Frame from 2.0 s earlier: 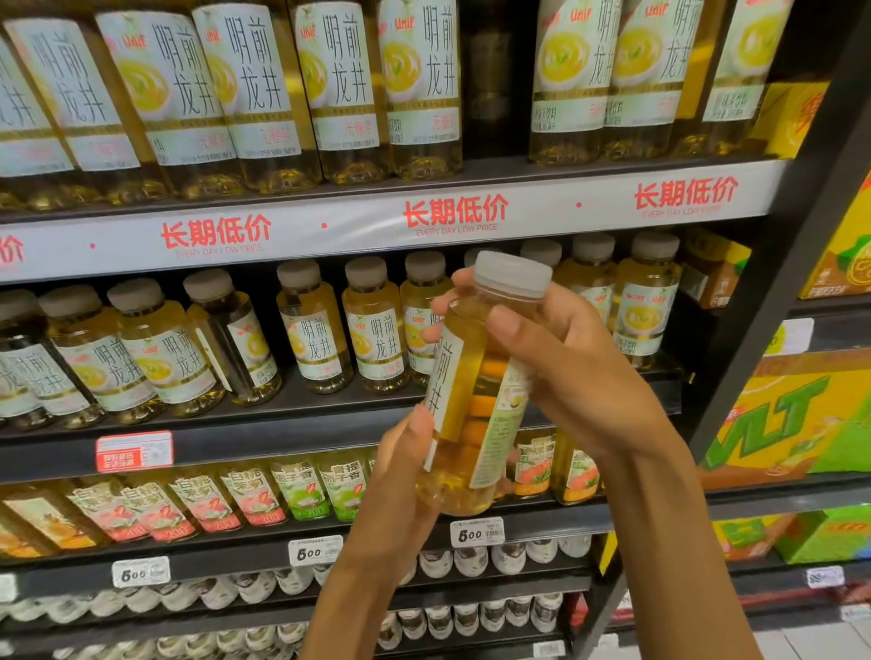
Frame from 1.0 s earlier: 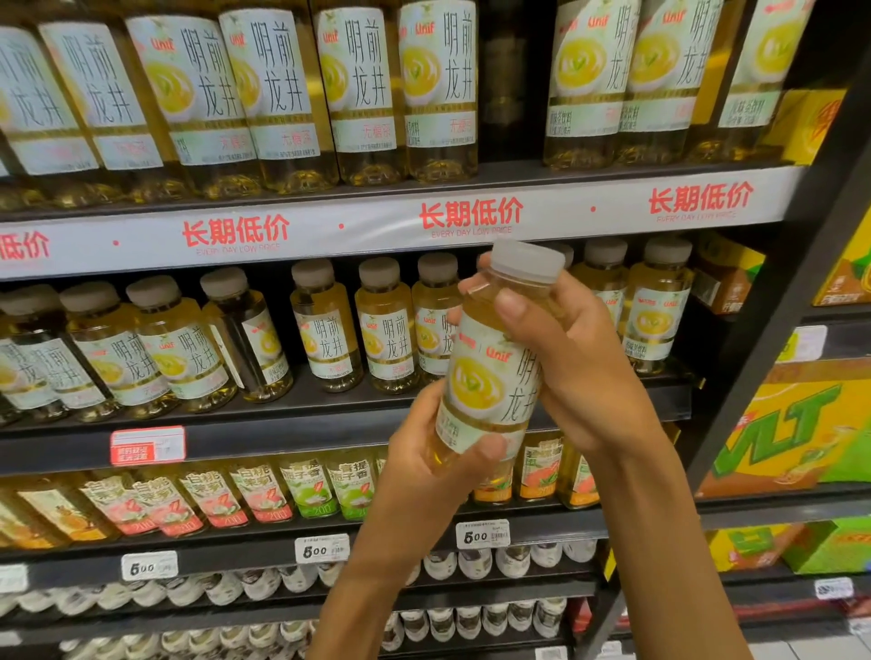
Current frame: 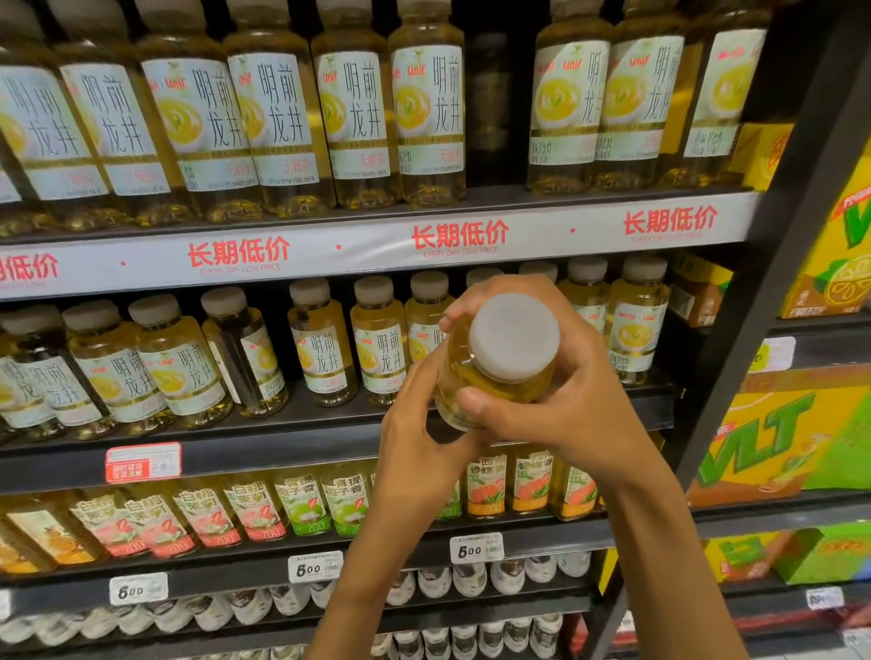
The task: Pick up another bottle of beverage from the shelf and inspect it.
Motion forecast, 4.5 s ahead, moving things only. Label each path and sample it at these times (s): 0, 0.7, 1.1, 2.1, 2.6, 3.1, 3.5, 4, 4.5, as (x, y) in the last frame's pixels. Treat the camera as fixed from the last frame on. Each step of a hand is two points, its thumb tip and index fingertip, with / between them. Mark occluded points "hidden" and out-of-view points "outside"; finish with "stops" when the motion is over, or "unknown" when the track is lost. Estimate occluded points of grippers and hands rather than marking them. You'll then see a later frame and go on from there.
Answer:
green tea bottle with white cap: (497, 365) (496, 338) (527, 251) (513, 91) (508, 91) (507, 89) (499, 96) stops
green tea bottle with white cap: (568, 93) (568, 93) (568, 93) (568, 93) (568, 93) (568, 93) (568, 93) (568, 93) (598, 84)
left hand: (502, 421)/(468, 328) (489, 387)/(493, 350) (524, 292)/(505, 253) (535, 159)/(472, 117) (531, 156)/(473, 124) (527, 173)/(468, 105) (518, 173)/(470, 102) (520, 180)/(502, 119) (609, 176)/(544, 92)
right hand: (447, 385)/(461, 301) (489, 265)/(502, 202) (519, 168)/(541, 117) (502, 25)/outside (526, 11)/outside (504, 56)/outside (493, 58)/(527, 2) outside (595, 30)/outside

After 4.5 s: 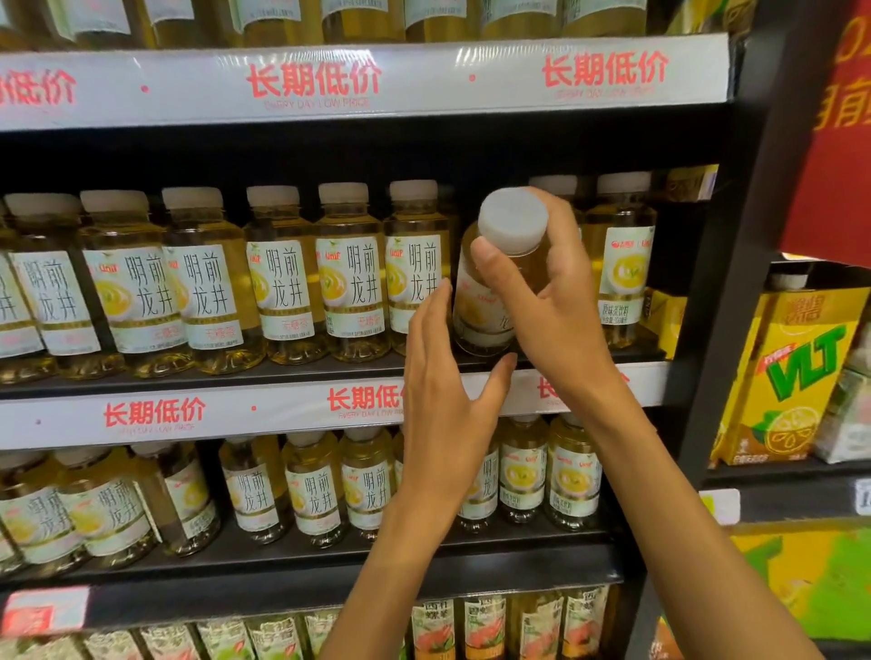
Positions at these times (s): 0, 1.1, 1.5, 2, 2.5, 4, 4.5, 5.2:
green tea bottle with white cap: (498, 272) (461, 498) (463, 541) (469, 571) (481, 560) (482, 576) (477, 582) (460, 557)
left hand: (512, 353)/(448, 278) (413, 519)/(451, 491) (422, 524)/(515, 602) (415, 547)/(498, 586) (431, 568)/(477, 560) (439, 581)/(512, 595) outside/(488, 569) (484, 619)/(451, 516)
right hand: (475, 246)/(505, 196) (471, 394)/(446, 382) (478, 416)/(441, 409) (497, 453)/(458, 434) (502, 464)/(479, 433) (496, 473)/(455, 484) (464, 497)/(457, 452) (444, 612)/(437, 496)

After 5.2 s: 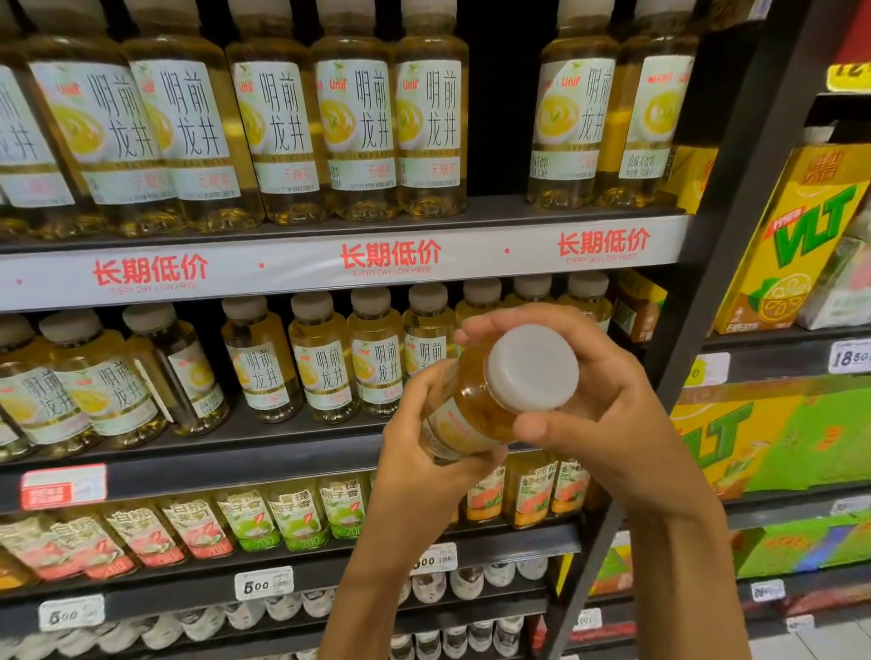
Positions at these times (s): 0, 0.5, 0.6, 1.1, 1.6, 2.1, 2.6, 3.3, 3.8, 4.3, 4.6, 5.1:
green tea bottle with white cap: (487, 395) (505, 388) (508, 383) (506, 381) (500, 352) (488, 343) (478, 337) (504, 344) (497, 353) (489, 378) (487, 382) (478, 358)
left hand: (511, 444)/(479, 356) (527, 470)/(503, 377) (525, 468)/(509, 384) (469, 406)/(489, 384) (466, 382)/(502, 385) (493, 393)/(483, 352) (490, 392)/(476, 358) (522, 406)/(515, 357) (454, 371)/(537, 395) (442, 374)/(541, 418) (482, 368)/(558, 430) (503, 440)/(506, 384)
right hand: (495, 408)/(483, 307) (522, 347)/(485, 278) (545, 314)/(498, 275) (551, 266)/(494, 265) (522, 218)/(464, 231) (504, 217)/(462, 230) (489, 234)/(465, 227) (506, 231)/(472, 231) (506, 216)/(451, 247) (496, 254)/(447, 290) (491, 269)/(440, 304) (491, 240)/(452, 212)

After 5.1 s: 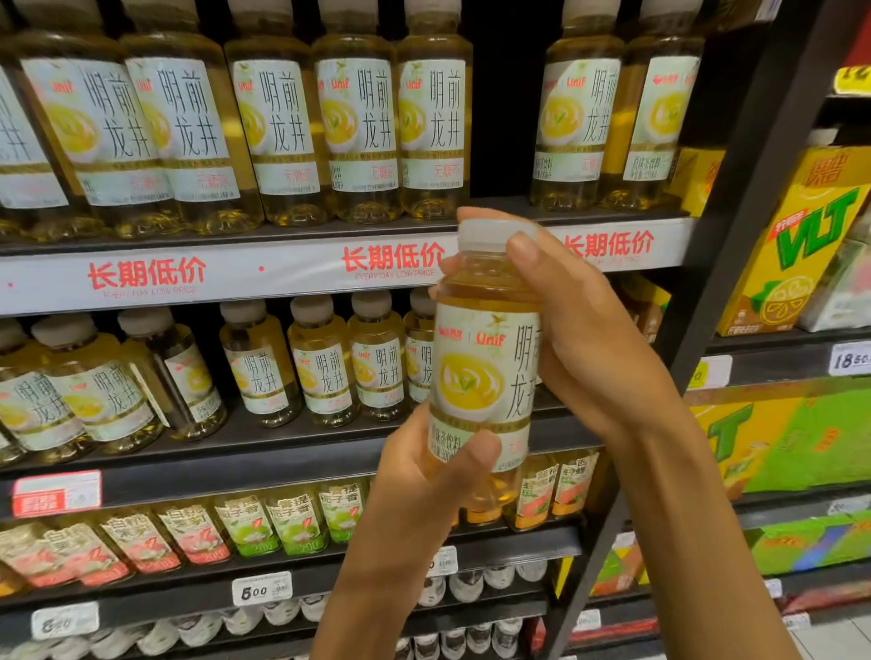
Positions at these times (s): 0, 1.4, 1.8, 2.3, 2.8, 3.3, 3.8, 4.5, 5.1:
green tea bottle with white cap: (485, 365) (480, 371) (490, 361) (504, 366) (501, 374) (499, 360) (523, 398) (491, 403) (496, 383)
left hand: (512, 450)/(512, 390) (447, 388)/(482, 374) (443, 380)/(477, 366) (453, 368)/(487, 358) (455, 368)/(513, 380) (465, 369)/(523, 371) (511, 404)/(556, 359) (449, 397)/(552, 428) (535, 446)/(525, 387)
right hand: (499, 245)/(458, 216) (508, 257)/(467, 247) (521, 253)/(465, 256) (540, 230)/(477, 259) (527, 226)/(467, 235) (505, 244)/(465, 244) (495, 267)/(474, 297) (471, 296)/(446, 324) (471, 310)/(475, 243)

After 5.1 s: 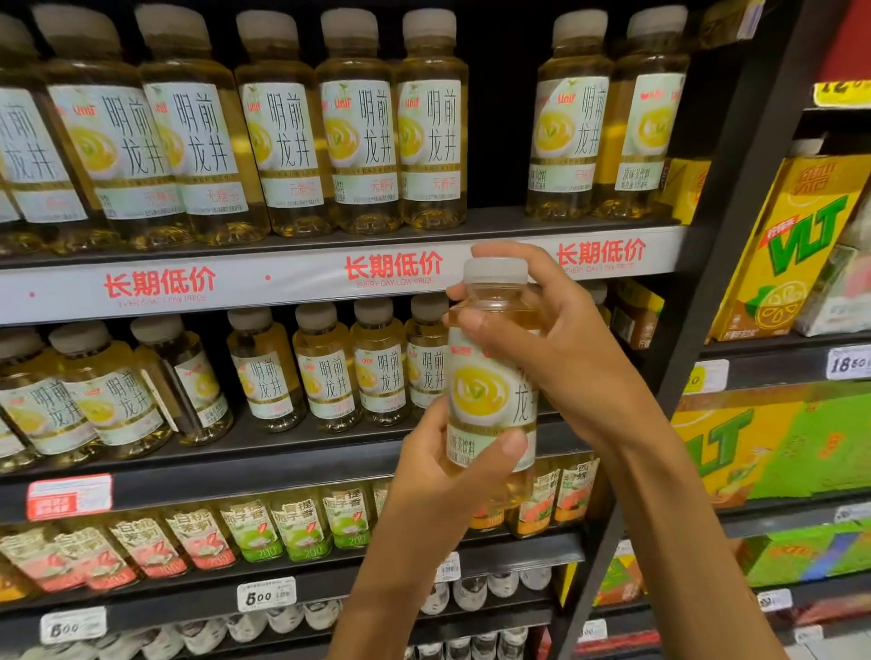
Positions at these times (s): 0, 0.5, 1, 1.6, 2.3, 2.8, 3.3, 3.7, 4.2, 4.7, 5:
green tea bottle with white cap: (491, 384) (485, 341) (503, 347) (510, 347) (495, 336) (514, 334) (549, 132) (536, 120) (516, 119) (501, 123) (501, 123)
left hand: (529, 445)/(520, 388) (507, 404)/(466, 315) (516, 427)/(488, 356) (458, 372)/(489, 350) (486, 361)/(503, 348) (459, 324)/(514, 334) (558, 220)/(499, 155) (556, 184)/(496, 147) (536, 194)/(471, 143) (523, 207)/(505, 153) (553, 212)/(541, 160)
right hand: (466, 315)/(470, 252) (459, 362)/(484, 242) (498, 286)/(492, 238) (529, 232)/(492, 235) (529, 221)/(489, 222) (532, 202)/(500, 183) (582, 19)/outside (548, 10)/outside (526, 80)/(561, 24) (586, 21)/(593, 31) (588, 25)/(607, 8)

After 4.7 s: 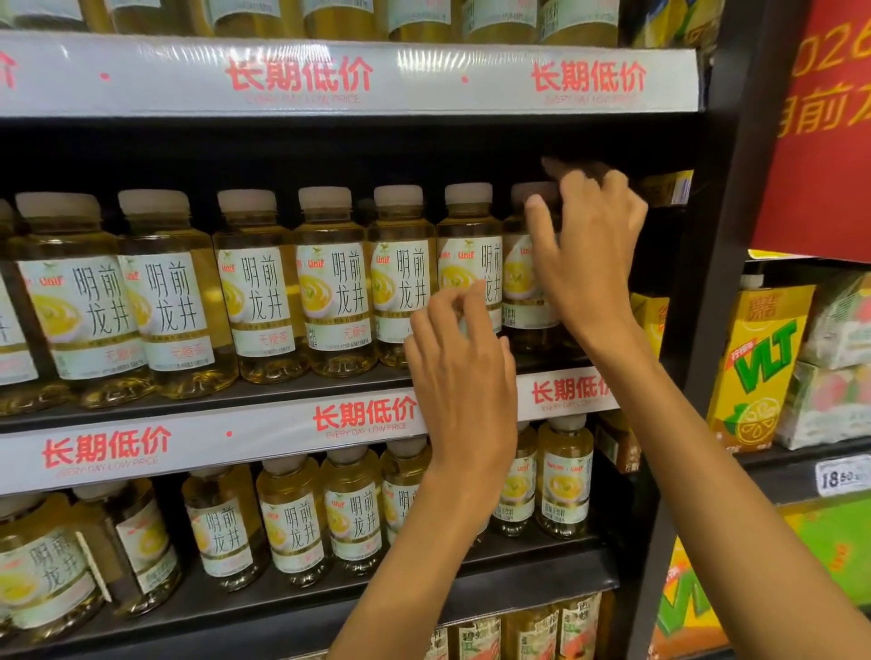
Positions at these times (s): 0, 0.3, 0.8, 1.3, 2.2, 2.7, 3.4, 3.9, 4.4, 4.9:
green tea bottle with white cap: (531, 269) (540, 266) (567, 291) (502, 462) (520, 621) (509, 625) (511, 632) (503, 617) (495, 602) (485, 580)
left hand: (495, 345)/(474, 297) (524, 352)/(508, 305) (568, 373)/(515, 295) (534, 519)/(524, 454) (454, 606)/(541, 638) (457, 588)/(552, 645) (469, 629)/(525, 644) unknown
right hand: (538, 192)/(546, 195) (540, 198)/(556, 181) (573, 225)/(574, 203) (522, 333)/(463, 337) (561, 474)/(507, 461) (551, 481)/(501, 462) (528, 500)/(501, 474) unknown

